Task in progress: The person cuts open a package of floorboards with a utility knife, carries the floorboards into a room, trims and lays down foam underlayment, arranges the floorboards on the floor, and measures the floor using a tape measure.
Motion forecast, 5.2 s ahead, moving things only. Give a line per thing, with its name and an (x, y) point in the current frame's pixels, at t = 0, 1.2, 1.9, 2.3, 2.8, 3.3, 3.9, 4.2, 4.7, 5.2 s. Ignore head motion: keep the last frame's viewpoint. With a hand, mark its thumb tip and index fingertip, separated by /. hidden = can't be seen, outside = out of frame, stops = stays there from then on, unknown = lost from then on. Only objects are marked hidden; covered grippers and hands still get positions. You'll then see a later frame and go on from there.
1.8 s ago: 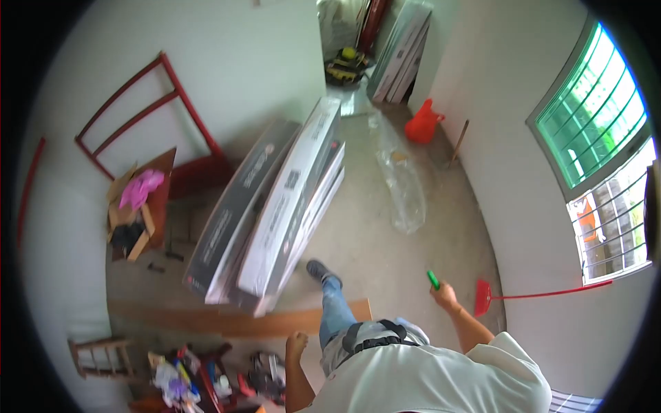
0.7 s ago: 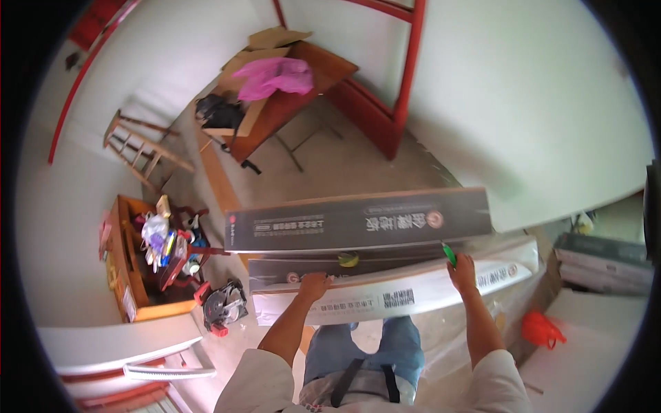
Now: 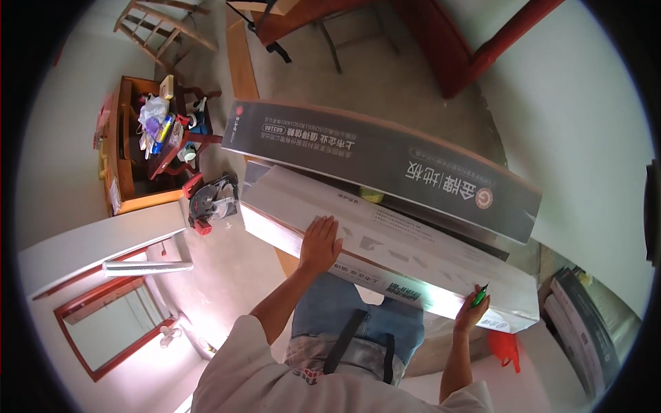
green utility knife: (479, 297) (466, 339) (457, 322) (453, 315) (432, 303) (525, 321) (528, 306) (496, 357) (515, 310) (453, 278)
long white floorboard carton: (384, 258) (385, 276) (413, 277) (437, 268) (444, 261) (458, 272) (439, 265) (438, 264) (366, 223) (366, 223)
yellow-green tape roll: (372, 194) (366, 200) (367, 202) (349, 197) (360, 196) (431, 154) stops
left hand: (338, 237)/(334, 221) (386, 214)/(387, 202) (366, 219)/(365, 217) (345, 215)/(344, 210) (347, 220)/(359, 212) (400, 183)/(411, 178) (361, 256)/(356, 211) (368, 261)/(362, 216) (371, 263)/(371, 234) (314, 309)/(302, 297)
right hand: (472, 292)/(477, 287) (471, 332)/(467, 334) (453, 317)/(451, 311) (453, 305)/(448, 299) (437, 304)/(428, 299) (521, 322)/(519, 324) (524, 310)/(523, 316) (494, 358)/(494, 364) (516, 304)/(509, 307) (451, 267)/(445, 270)

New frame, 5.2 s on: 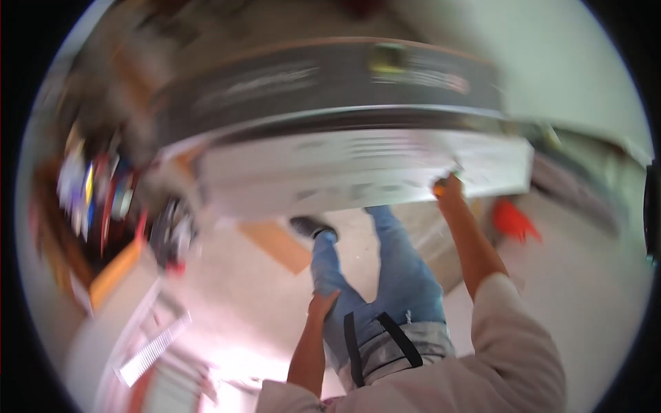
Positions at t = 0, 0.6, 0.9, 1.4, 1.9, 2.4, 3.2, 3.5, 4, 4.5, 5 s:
green utility knife: (448, 179) (206, 231) (211, 206) (248, 245) (351, 164) (366, 228) (433, 228) (455, 229) (441, 234) (464, 211) (469, 207)
long white floorboard carton: (367, 170) (367, 170) (367, 170) (367, 170) (367, 170) (362, 190) (370, 205) (380, 200) (395, 184) (415, 159) (394, 149)
bundle of wooden floorboards: hidden hidden hidden hidden hidden (377, 207) (377, 207) (377, 207) (377, 207) (398, 188) (396, 184)
left hand: (335, 294)/(313, 292) (340, 289)/(321, 298) (336, 291)/(318, 299) (334, 291)/(317, 299) (337, 292)/(319, 298) (323, 291)/(322, 285) (301, 258)/(297, 241) (301, 248)/(295, 238) (329, 234)/(336, 233) (328, 130)/(333, 126) (354, 116)/(350, 115)
right hand: (441, 170)/(437, 175) (198, 229)/(199, 235) (206, 213)/(217, 221) (243, 251)/(259, 259) (354, 179)/(357, 172) (360, 245)/(361, 244) (433, 236)/(435, 231) (449, 232)/(454, 228) (432, 237)/(432, 238) (462, 206)/(456, 207) (474, 198)/(462, 199)

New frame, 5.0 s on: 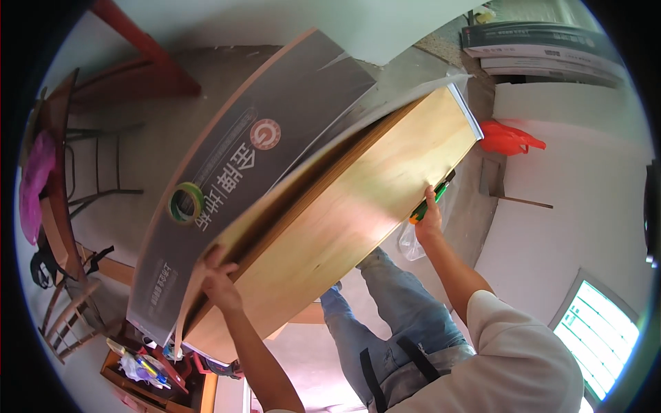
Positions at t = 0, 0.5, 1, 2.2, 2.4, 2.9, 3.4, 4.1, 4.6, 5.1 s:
green utility knife: (433, 198) (425, 214) hidden (481, 314) (510, 355) hidden hidden hidden hidden hidden
long white floorboard carton: (305, 196) (281, 326) stops
bundle of wooden floorboards: (336, 222) (342, 235) (360, 245) (360, 303) (380, 342) (382, 304) (358, 315) (366, 345) (344, 382) (339, 404)
left hand: (211, 264)/(216, 247) (297, 247)/(280, 235) (316, 266)/(307, 259) (349, 303)/(337, 292) (356, 343)/(356, 333) (351, 389)/(355, 375) (386, 393)/(391, 379) (397, 390)/(400, 374) (393, 407)/(395, 393) outside/(386, 410)
right hand: (431, 187)/(420, 188) (425, 201)/(415, 197) (422, 230)/(407, 223) (493, 293)/(484, 282) (519, 347)/(506, 335) (391, 381)/(377, 378) (354, 388)/(341, 388) (340, 399)/(346, 403) outside outside

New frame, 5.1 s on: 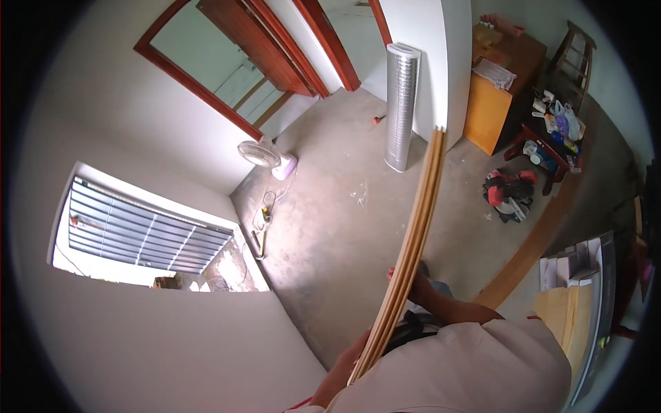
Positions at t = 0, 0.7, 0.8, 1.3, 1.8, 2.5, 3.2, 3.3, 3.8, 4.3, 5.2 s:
green utility knife: hidden (303, 164) (302, 153) (310, 114) (318, 69) hidden hidden hidden (363, 5) (359, 5) (356, 17)
bundle of wooden floorboards: (407, 268) (294, 172) (294, 159) (308, 121) (316, 79) (363, 41) (374, 21) (372, 19) (360, 11) (348, 11) (344, 17)
left hand: (368, 334)/(377, 333) (292, 241)/(307, 247) (286, 223)/(300, 230) (276, 156)/(286, 165) (292, 99)/(300, 108) (328, 53)/(332, 62) (353, 33)/(357, 41) (352, 29)/(358, 36) (357, 21)/(363, 26) (344, 16)/(350, 19) (349, 22)/(352, 26)
right hand: (402, 268)/(392, 269) (295, 163)/(290, 176) (294, 151)/(289, 163) (306, 108)/(300, 117) (318, 66)/(310, 70) (354, 33)/(349, 35) (369, 13)/(365, 14) (366, 11)/(362, 12) (361, 4)/(358, 7) (355, 4)/(353, 9) (352, 18)/(353, 22)

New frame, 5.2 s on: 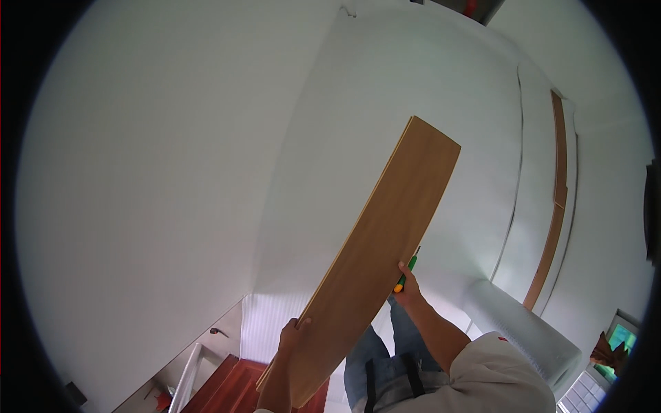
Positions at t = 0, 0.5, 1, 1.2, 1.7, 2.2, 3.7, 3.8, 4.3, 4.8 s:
green utility knife: (408, 271) (372, 219) (365, 221) (372, 248) (466, 271) (441, 398) (518, 381) (521, 387) (503, 393) (419, 407)
bundle of wooden floorboards: (367, 263) (343, 225) (337, 215) (322, 218) stops
thick roll of white foam underlayment: (522, 330) (522, 330) (522, 330) (522, 330) (522, 330) (522, 330) (508, 345) (509, 351) (465, 373) (378, 407)
left hand: (308, 318)/(302, 323) (313, 268)/(308, 265) (311, 281)/(302, 273) (330, 317)/(325, 316) (313, 333)/(315, 331) (296, 286)/(294, 281) (490, 369)/(487, 357) (486, 381)/(481, 370) outside/(421, 408) outside
right hand: (400, 260)/(392, 256) (359, 218)/(361, 217) (349, 232)/(361, 230) (369, 260)/(380, 256) (452, 285)/(457, 286) (437, 391)/(433, 392) (507, 383)/(518, 374) (509, 389)/(523, 378) (482, 401)/(497, 383) outside/(413, 403)

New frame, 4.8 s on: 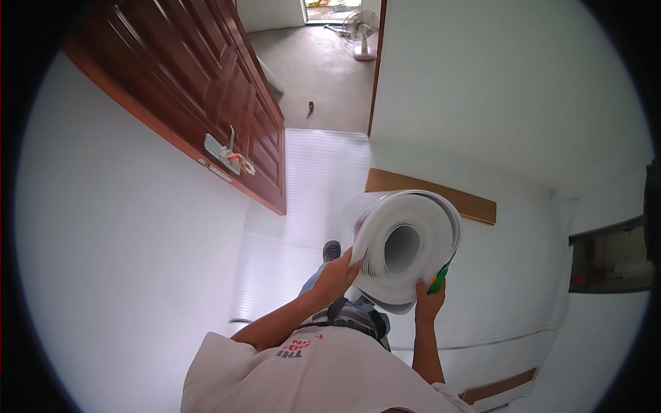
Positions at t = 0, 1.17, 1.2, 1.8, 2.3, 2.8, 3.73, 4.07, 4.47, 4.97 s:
green utility knife: (439, 277) (364, 76) (362, 71) (343, 19) outside outside outside (291, 6) (306, 26) (297, 55)
thick roll of white foam underlayment: (403, 246) (325, 65) (324, 61) (309, 15) outside outside outside outside outside hidden
left hand: (360, 263)/(357, 249) (299, 81)/(297, 76) (298, 76)/(296, 72) (293, 28)/(292, 28) (280, 8)/(277, 9) (240, 15)/(238, 18) (266, 29)/(266, 33) (333, 77)/(333, 81) (344, 94)/(347, 98) (383, 106)/(384, 105)
right hand: (421, 280)/(434, 271) (350, 82)/(358, 81) (348, 77)/(356, 75) (334, 23)/(340, 22) (320, 1)/(323, 4) outside outside/(295, 4) (294, 5)/(292, 6) (311, 23)/(306, 28) (304, 50)/(297, 56)

